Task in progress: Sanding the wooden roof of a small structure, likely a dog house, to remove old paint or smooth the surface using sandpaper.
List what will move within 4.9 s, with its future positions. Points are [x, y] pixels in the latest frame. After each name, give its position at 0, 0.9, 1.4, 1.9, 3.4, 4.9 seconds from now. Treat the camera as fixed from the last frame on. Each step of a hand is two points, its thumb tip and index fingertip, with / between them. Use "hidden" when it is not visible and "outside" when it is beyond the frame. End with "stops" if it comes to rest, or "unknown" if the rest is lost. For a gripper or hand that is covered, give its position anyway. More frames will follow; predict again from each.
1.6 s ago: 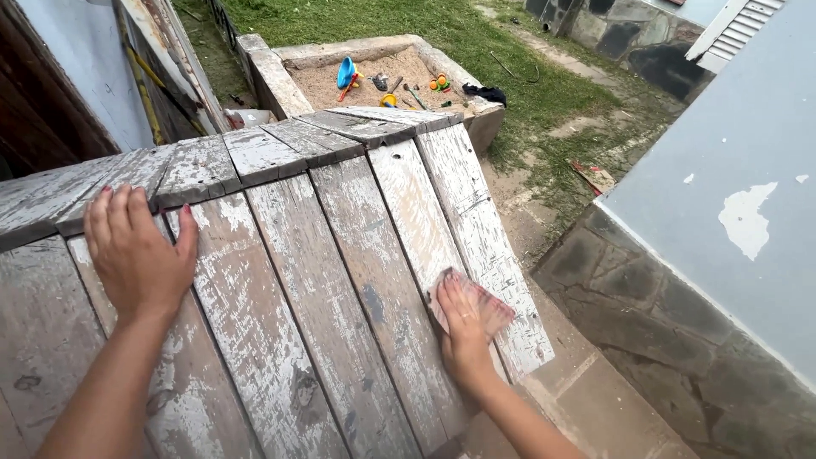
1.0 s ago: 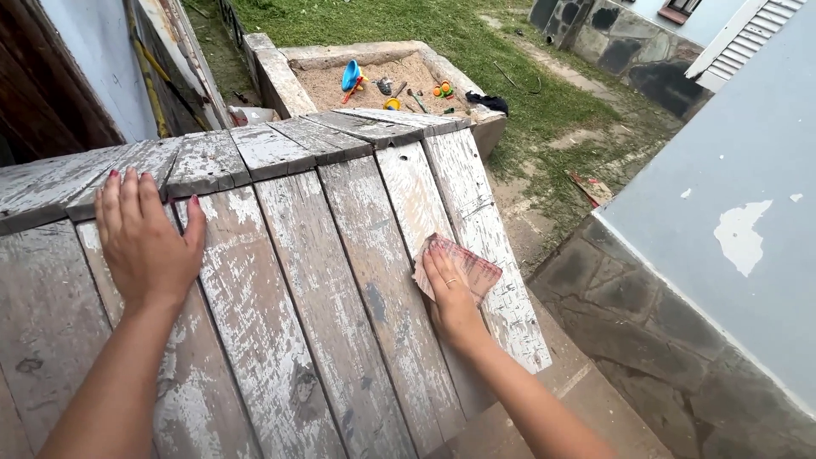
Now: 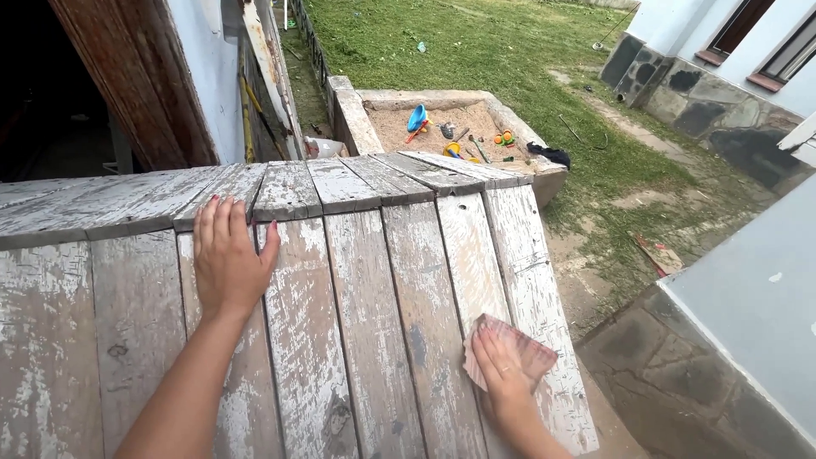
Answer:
reddish sandpaper sheet: [510, 354] [556, 380] [582, 395] [543, 265] [490, 259] [480, 238]

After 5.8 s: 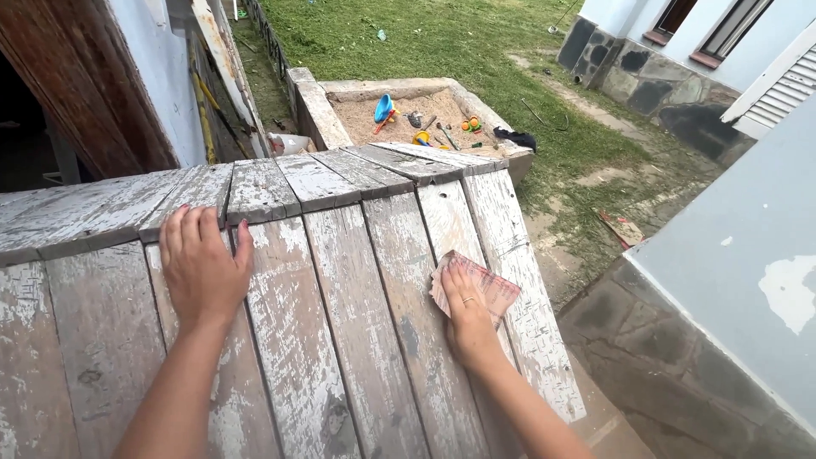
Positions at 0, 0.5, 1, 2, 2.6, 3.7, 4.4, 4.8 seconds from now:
reddish sandpaper sheet: [476, 291] [489, 302] [494, 297] [497, 336] [511, 386] [507, 354] [531, 434] [528, 451]
right hand: [461, 320]/[446, 281] [477, 332]/[465, 288] [473, 326]/[469, 280] [469, 354]/[468, 318] [491, 397]/[480, 357] [486, 382]/[478, 335] [514, 453]/[497, 405] outside/[493, 420]

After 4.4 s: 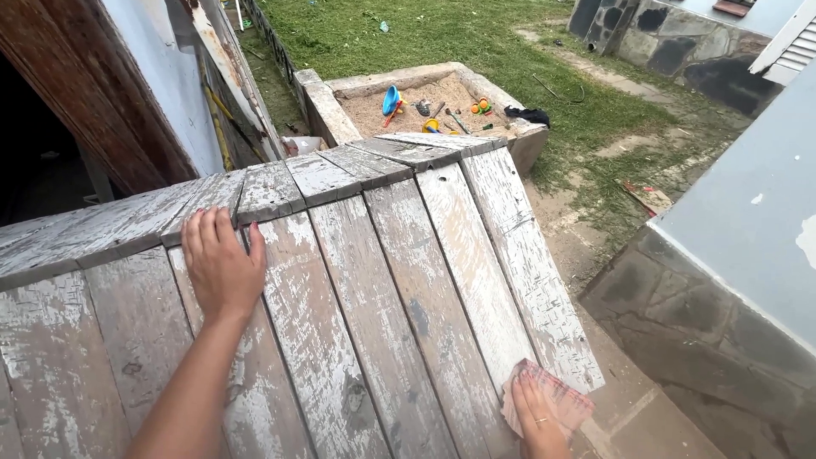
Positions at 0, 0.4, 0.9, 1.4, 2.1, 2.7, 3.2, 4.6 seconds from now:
reddish sandpaper sheet: [547, 403] [545, 419] [544, 410] [536, 371] [548, 422] [513, 353] [530, 378] [543, 369]
left hand: [253, 228]/[224, 210] [254, 228]/[225, 211] [253, 228]/[225, 212] [253, 227]/[223, 212] [250, 227]/[221, 214] [250, 228]/[222, 217] [247, 229]/[223, 217] [390, 343]/[358, 316]
right hand: [533, 423]/[511, 377] [529, 433]/[508, 392] [528, 433]/[511, 382] [515, 392]/[509, 344] [537, 446]/[517, 390] [493, 380]/[481, 340] [534, 415]/[497, 382] [534, 407]/[519, 362]

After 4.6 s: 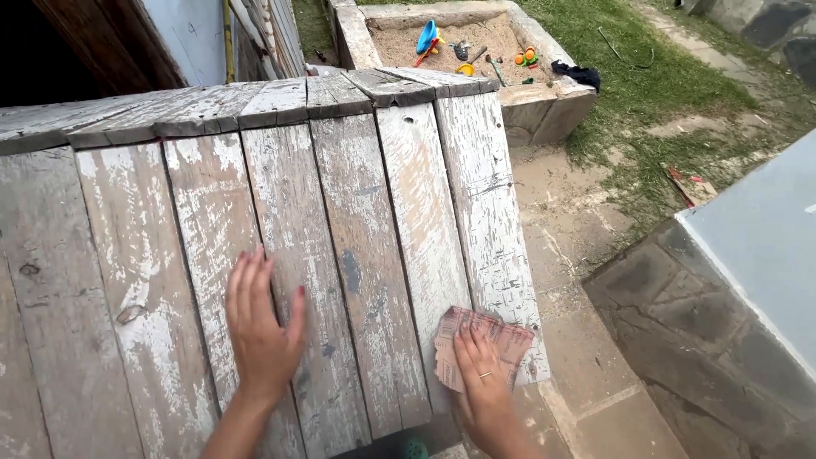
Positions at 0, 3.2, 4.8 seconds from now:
reddish sandpaper sheet: [482, 351] [428, 216] [446, 402]
right hand: [464, 386]/[457, 338] [393, 176]/[403, 196] [422, 350]/[433, 378]

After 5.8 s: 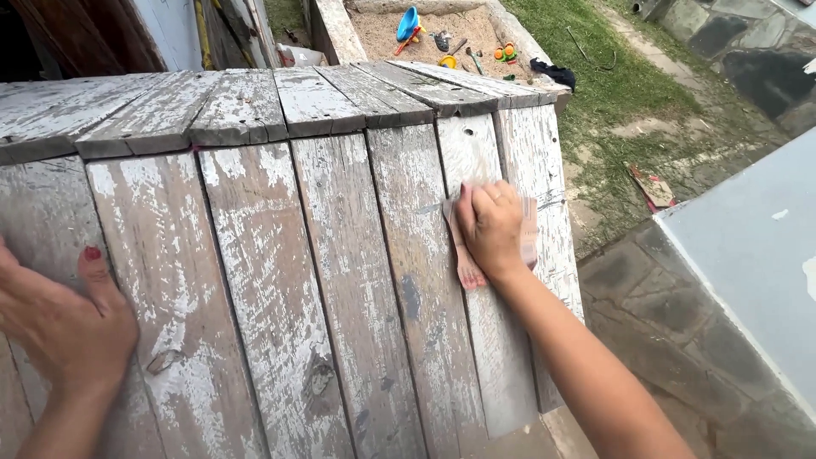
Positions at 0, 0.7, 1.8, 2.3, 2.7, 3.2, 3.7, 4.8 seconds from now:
reddish sandpaper sheet: [491, 240] [490, 232] [495, 227] [512, 374] [524, 436] [530, 363] [534, 355] [473, 167]
right hand: [464, 191]/[472, 219] [459, 185]/[466, 209] [472, 180]/[481, 206] [485, 319]/[495, 345] [485, 386]/[498, 412] [495, 317]/[497, 322] [571, 311]/[563, 300] [586, 320]/[576, 299]

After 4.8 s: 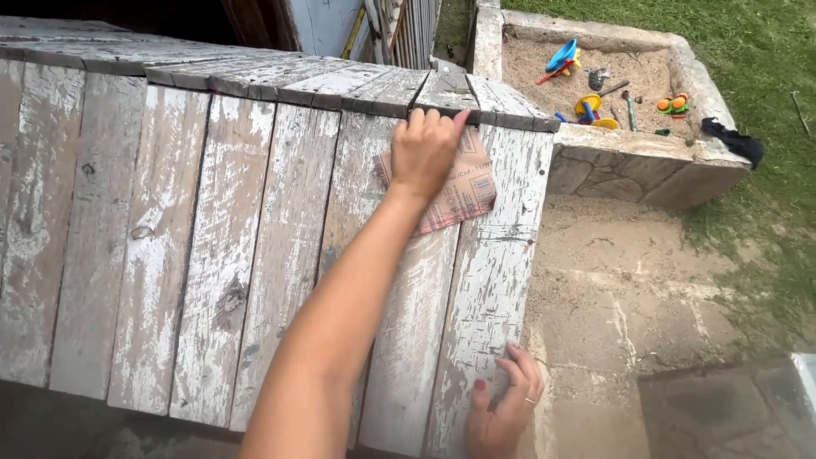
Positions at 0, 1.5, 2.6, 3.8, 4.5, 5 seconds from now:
reddish sandpaper sheet: [444, 182] [434, 254] outside [355, 457] [396, 420] [393, 385]
left hand: [472, 121]/[445, 145] [468, 199]/[450, 230] [436, 422]/[417, 443] outside/[340, 456] outside/[327, 446] outside/[296, 439]
right hand: [486, 383]/[499, 361] [482, 377]/[503, 356] [484, 391]/[501, 369] outside/[378, 435] [394, 456]/[376, 411] [374, 411]/[373, 370]

